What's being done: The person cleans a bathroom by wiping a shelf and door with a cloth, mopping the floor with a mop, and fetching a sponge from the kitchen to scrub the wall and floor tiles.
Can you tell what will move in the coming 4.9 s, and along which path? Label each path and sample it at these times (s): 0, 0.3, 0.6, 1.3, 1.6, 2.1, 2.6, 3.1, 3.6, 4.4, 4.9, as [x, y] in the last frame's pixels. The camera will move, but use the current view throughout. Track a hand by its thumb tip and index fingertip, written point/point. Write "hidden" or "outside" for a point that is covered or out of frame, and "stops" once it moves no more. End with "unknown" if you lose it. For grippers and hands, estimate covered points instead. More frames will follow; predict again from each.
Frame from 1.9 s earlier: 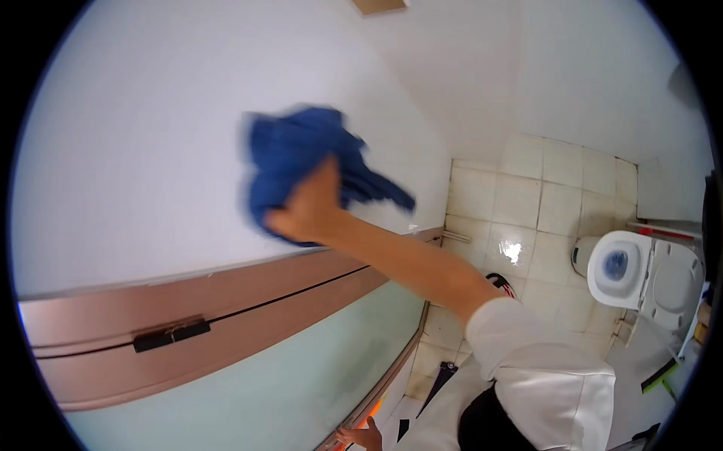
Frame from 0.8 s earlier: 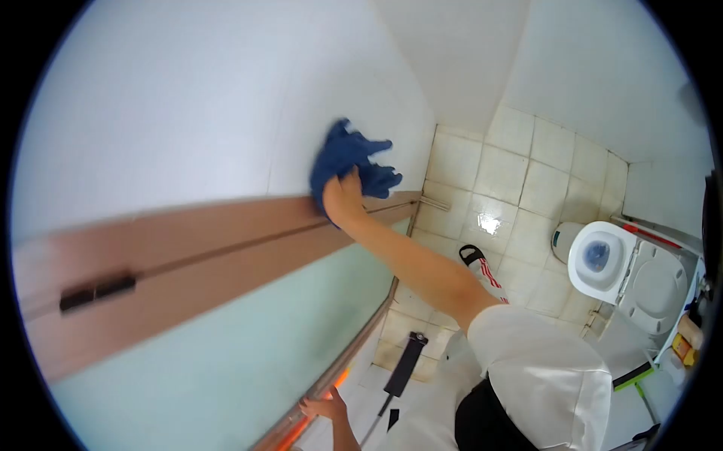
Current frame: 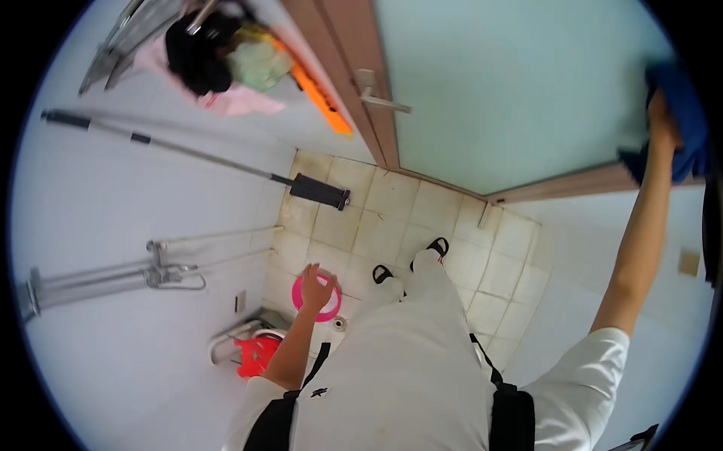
blue cloth: [678, 126] [532, 134] [555, 52] [450, 91] [411, 115] [380, 129] [391, 153] [395, 164] [460, 185] [443, 182] [465, 185]
left hand: [335, 279]/[318, 264] [339, 296]/[325, 288] [360, 287]/[348, 283] [389, 279]/[381, 273] [395, 263]/[386, 253] [397, 276]/[391, 271] [406, 247]/[399, 242] [380, 248]/[378, 245] [376, 261]/[376, 259] [390, 259]/[385, 258] [387, 264]/[382, 263]
right hand: [624, 103]/[639, 91] [534, 120]/[543, 101] [552, 76]/[552, 47] [454, 110]/[441, 85] [415, 126]/[399, 110] [382, 132]/[362, 126] [393, 157]/[381, 154] [396, 170]/[387, 167] [459, 189]/[454, 186] [448, 189]/[439, 184] [468, 190]/[464, 187]

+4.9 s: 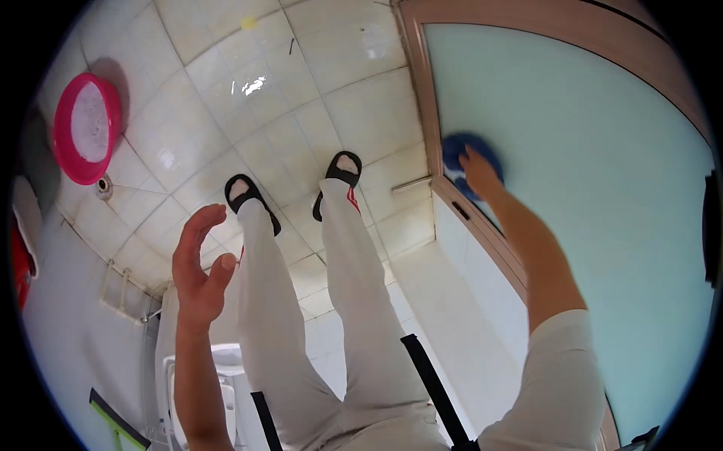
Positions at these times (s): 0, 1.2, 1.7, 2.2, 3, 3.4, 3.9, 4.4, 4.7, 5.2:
blue cloth: [470, 160] hidden [685, 311] hidden hidden hidden [591, 351] hidden hidden hidden

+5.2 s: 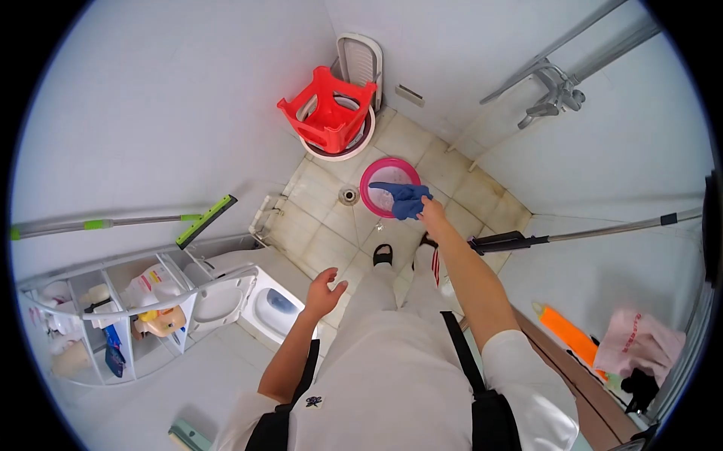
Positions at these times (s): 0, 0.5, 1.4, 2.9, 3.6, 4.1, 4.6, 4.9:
blue cloth: [404, 198] [392, 184] stops
gray and purple flat mop: [604, 231] [604, 231] [595, 281] [446, 411] [427, 382] [467, 341] [466, 342] [482, 339]
left hand: [345, 284]/[335, 270] [357, 284]/[347, 280] [387, 213]/[386, 209] [461, 408]/[456, 406] [444, 383]/[437, 378] [484, 336]/[478, 328] [480, 330]/[476, 322] [498, 332]/[494, 334]
right hand: [423, 196]/[420, 199] [508, 232]/[510, 229] [633, 272]/[624, 277] [440, 440]/[440, 432] outside [436, 420]/[428, 422] [445, 427]/[440, 436] [460, 422]/[456, 426]

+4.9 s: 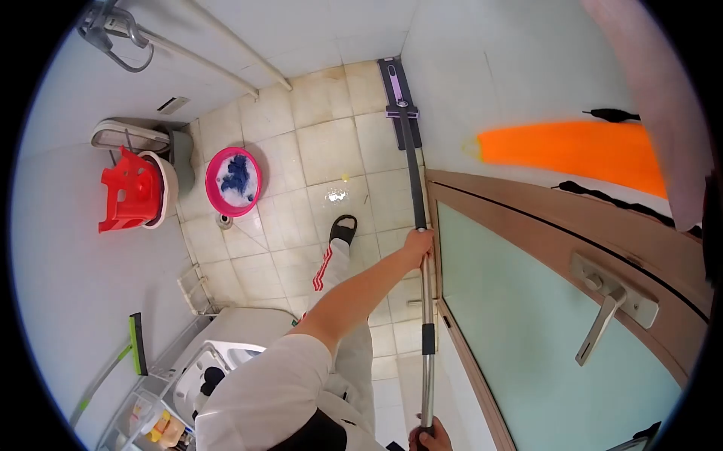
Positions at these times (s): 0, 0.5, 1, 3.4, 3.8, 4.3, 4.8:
gray and purple flat mop: [425, 254] [376, 253] [402, 268] [392, 258] [395, 279] [401, 332] outside
left hand: [434, 230]/[431, 237] [388, 237]/[384, 237] [401, 246]/[398, 246] [394, 221]/[385, 222] unknown
right hand: [424, 431]/[423, 439] outside [423, 446]/[426, 439] [418, 450]/[421, 445] unknown

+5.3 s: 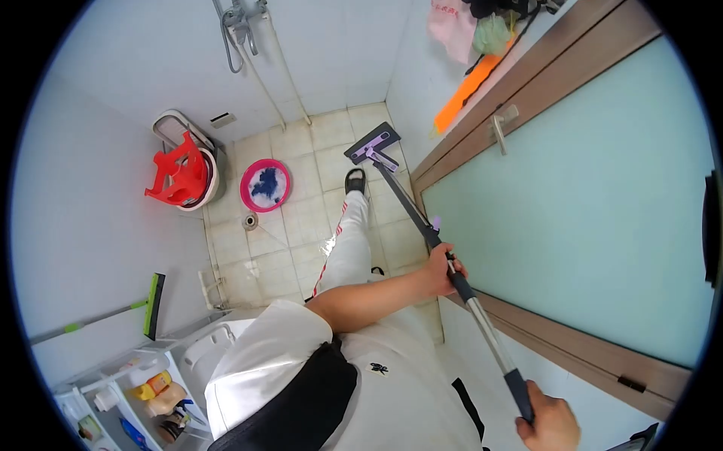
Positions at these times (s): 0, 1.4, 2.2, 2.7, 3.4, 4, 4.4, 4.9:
gray and purple flat mop: [458, 280] [366, 94] [374, 75] [378, 65] [361, 86] [277, 104] [304, 89] [320, 89]
frosted glass door with brown frame: [576, 220] [576, 220] [576, 220] [576, 220] [621, 222] [587, 216] [590, 214] [518, 303]
left hand: [453, 246]/[452, 256] [382, 130]/[380, 132] unknown
right hand: [525, 419]/[532, 378] outside unknown

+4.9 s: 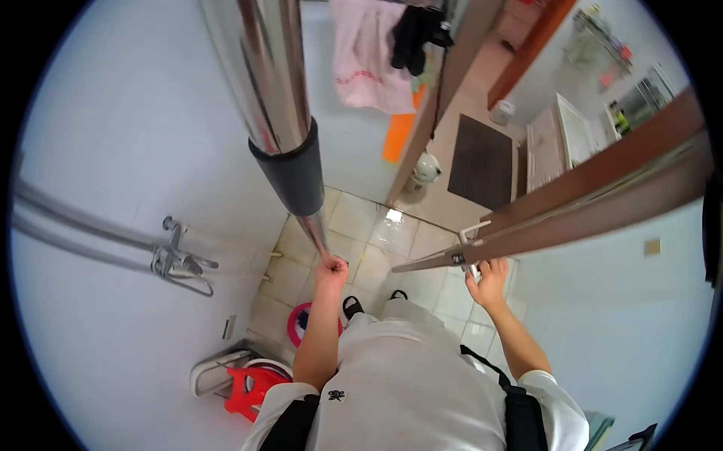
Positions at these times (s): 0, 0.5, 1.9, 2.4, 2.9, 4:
gray and purple flat mop: [319, 237] [429, 210] [576, 101] [582, 64] [584, 62] [599, 95]
frosted glass door with brown frame: [576, 214] [587, 283] hidden hidden hidden hidden
left hand: [329, 256]/[325, 262] [401, 230]/[404, 227] [548, 107]/[548, 107] [545, 56]/[544, 60] [556, 4]/outside [519, 55]/[516, 56]
right hand: [470, 275]/[480, 266] [504, 351]/[519, 349] [571, 77]/[574, 80] [572, 61]/[572, 64] [579, 59]/[579, 62] [589, 93]/[588, 94]

